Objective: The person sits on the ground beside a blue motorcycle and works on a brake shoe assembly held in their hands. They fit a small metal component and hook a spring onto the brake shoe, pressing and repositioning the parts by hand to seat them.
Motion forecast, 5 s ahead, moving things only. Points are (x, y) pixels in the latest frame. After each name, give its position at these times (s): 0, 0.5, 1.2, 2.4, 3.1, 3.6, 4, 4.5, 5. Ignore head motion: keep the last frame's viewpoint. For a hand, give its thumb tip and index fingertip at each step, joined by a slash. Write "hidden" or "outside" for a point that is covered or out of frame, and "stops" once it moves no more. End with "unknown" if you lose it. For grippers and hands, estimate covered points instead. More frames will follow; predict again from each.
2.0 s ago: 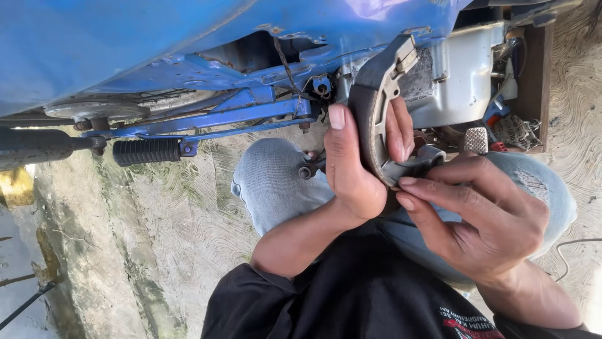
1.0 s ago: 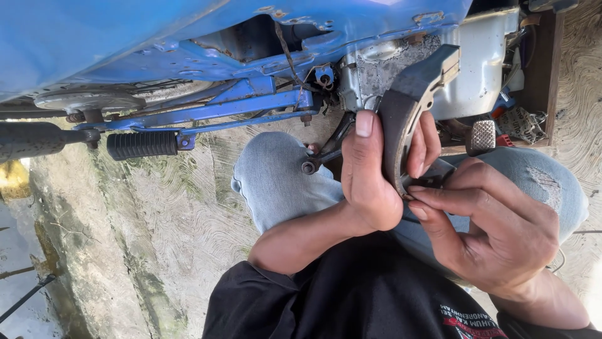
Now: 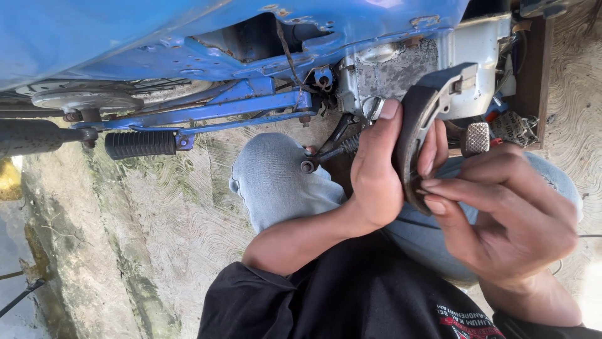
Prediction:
curved metal brake shoe: (417, 130) (434, 155) (461, 169) (446, 169) (452, 171) (446, 171) (448, 172) (446, 173) (442, 172)
small thin metal piece: (420, 191) (465, 166) (488, 161) (460, 174) (477, 163) (459, 172) (466, 170) (455, 177) (457, 170)
left hand: (387, 103)/(430, 155) (417, 116)/(431, 187) (438, 143)/(444, 206) (423, 148)/(443, 198) (429, 151)/(443, 209) (424, 150)/(441, 201) (428, 148)/(448, 201) (427, 148)/(442, 204) (422, 149)/(442, 201)
right hand: (423, 190)/(435, 181) (465, 170)/(481, 159) (488, 162)/(503, 170) (455, 179)/(482, 186) (480, 170)/(498, 177) (461, 177)/(480, 183) (470, 174)/(489, 187) (455, 180)/(482, 190) (456, 174)/(482, 185)

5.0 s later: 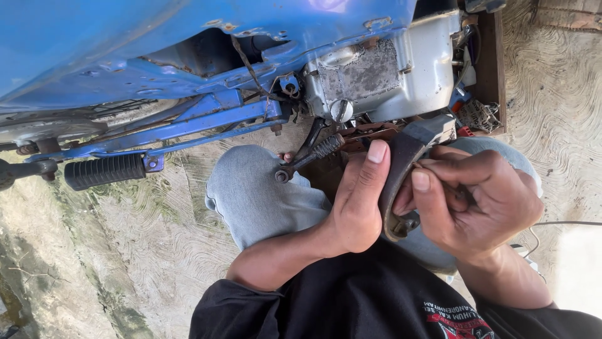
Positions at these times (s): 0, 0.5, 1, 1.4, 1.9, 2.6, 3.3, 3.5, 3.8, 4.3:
curved metal brake shoe: (401, 169) (396, 168) (388, 167) (386, 169) (383, 167) (383, 164) (384, 164) (382, 163) (379, 168) (374, 161)
small thin metal piece: (417, 165) (408, 165) (397, 161) (397, 163) (386, 174) (388, 164) (392, 157) (390, 163) hidden hidden
left hand: (380, 148)/(405, 197) (373, 146)/(398, 196) (367, 140)/(392, 186) (365, 144)/(389, 191) (363, 143)/(386, 187) (360, 141)/(385, 181) (363, 139)/(386, 187) (360, 138)/(388, 182) (353, 139)/(386, 197) (347, 134)/(385, 187)
right hand: (417, 169)/(441, 177) (412, 169)/(435, 180) (398, 166)/(418, 172) (400, 167)/(424, 180) (388, 180)/(405, 182) (391, 169)/(408, 176) (394, 161)/(410, 166) (392, 170)/(409, 170) (472, 159)/(480, 168) (440, 170)/(455, 165)

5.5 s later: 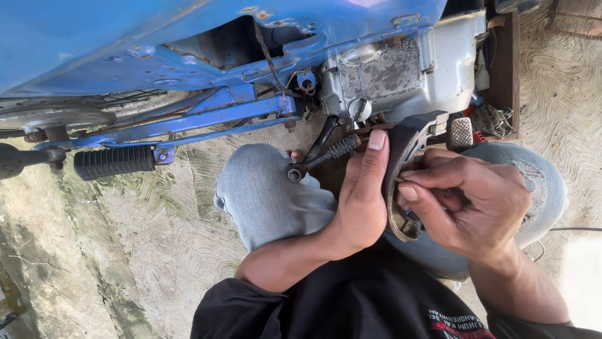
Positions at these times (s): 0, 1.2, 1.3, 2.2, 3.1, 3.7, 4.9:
small thin metal piece: (399, 180) (401, 167) (400, 170) (395, 171) (413, 157) (406, 162) (404, 162)
left hand: (376, 140)/(400, 183) (374, 140)/(398, 186) (374, 140)/(399, 182) (373, 137)/(396, 176) (377, 143)/(407, 197) (375, 139)/(403, 189) (373, 142)/(402, 191)
right hand: (399, 188)/(417, 182) (402, 173)/(419, 172) (402, 179)/(420, 179) (401, 175)/(417, 174) (418, 162)/(433, 164) (408, 167)/(424, 170) (408, 167)/(423, 168)

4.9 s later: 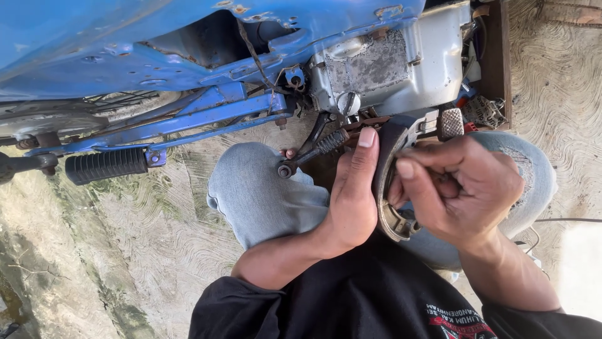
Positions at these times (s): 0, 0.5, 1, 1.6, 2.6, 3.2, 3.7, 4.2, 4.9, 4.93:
small thin metal piece: (395, 156) (393, 162) (389, 164) (390, 160) (386, 166) (383, 182) stops
left hand: (364, 137)/(394, 186) (365, 137)/(392, 184) (362, 135)/(393, 175) (363, 134)/(392, 179) (366, 132)/(395, 164) (368, 133)/(399, 144) (372, 133)/(406, 145) (375, 135)/(405, 161) (372, 136)/(403, 168) (372, 136)/(402, 170)
right hand: (400, 161)/(415, 162) (398, 167)/(410, 168) (391, 169)/(408, 168) (392, 162)/(408, 165) (388, 171)/(403, 171) (392, 189)/(405, 184) (390, 186)/(409, 182) (393, 193)/(409, 187) (393, 187)/(411, 182) (393, 187)/(411, 181)

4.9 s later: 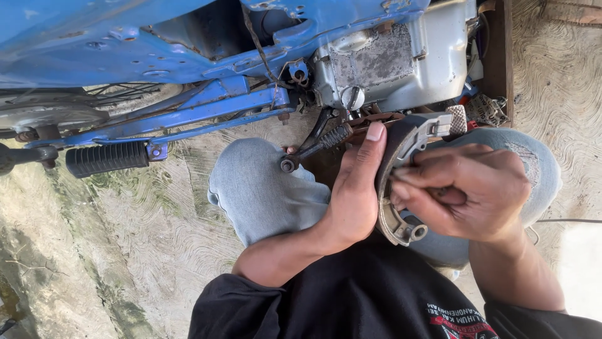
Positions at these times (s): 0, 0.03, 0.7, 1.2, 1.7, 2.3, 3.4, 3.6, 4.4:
curved metal brake shoe: (388, 169) (388, 169) (389, 168) (394, 178) (386, 178) (400, 169) (400, 172) (399, 172) (388, 159)
small thin metal piece: (391, 178) (390, 182) (395, 167) hidden hidden (402, 179) (413, 164) (413, 160) (395, 162)
left hand: (375, 133)/(406, 166) (375, 133)/(405, 168) (377, 131)/(412, 156) (374, 138)/(413, 187) (362, 141)/(397, 205) (379, 146)/(405, 193) (376, 154)/(404, 208) (376, 154)/(404, 208) (373, 147)/(389, 192)
right hand: (396, 185)/(414, 181) (396, 185)/(414, 179) (398, 176)/(416, 169) (472, 169)/(480, 172) (447, 188)/(465, 186) (402, 188)/(421, 179) (418, 170)/(433, 178) (421, 162)/(432, 173) (402, 167)/(415, 173)

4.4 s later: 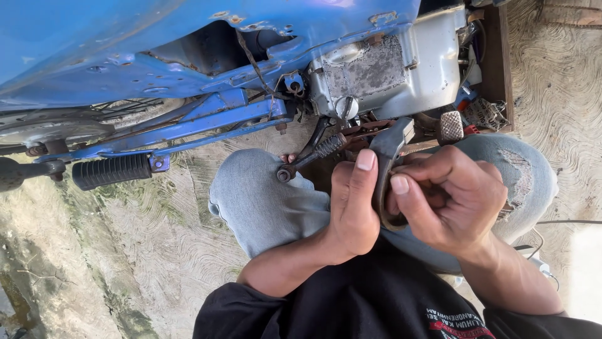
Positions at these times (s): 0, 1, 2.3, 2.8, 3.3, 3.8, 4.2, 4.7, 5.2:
small thin metal piece: (391, 171) (384, 172) (388, 173) (387, 174) (385, 172) (389, 167) (380, 177) (386, 169) (379, 178)
left hand: (369, 158)/(386, 201) (364, 156)/(379, 188) (368, 156)/(383, 200) (366, 154)/(381, 198) (365, 150)/(381, 190) (361, 148)/(384, 199) (359, 151)/(380, 190) (364, 157)/(380, 200) (359, 150)/(381, 190)
right hand: (398, 176)/(411, 182) (391, 177)/(405, 181) (394, 176)/(410, 183) (393, 177)/(406, 181) (390, 175)/(406, 179) (393, 170)/(409, 179) (388, 184)/(402, 188) (391, 176)/(406, 182) (387, 184)/(402, 191)

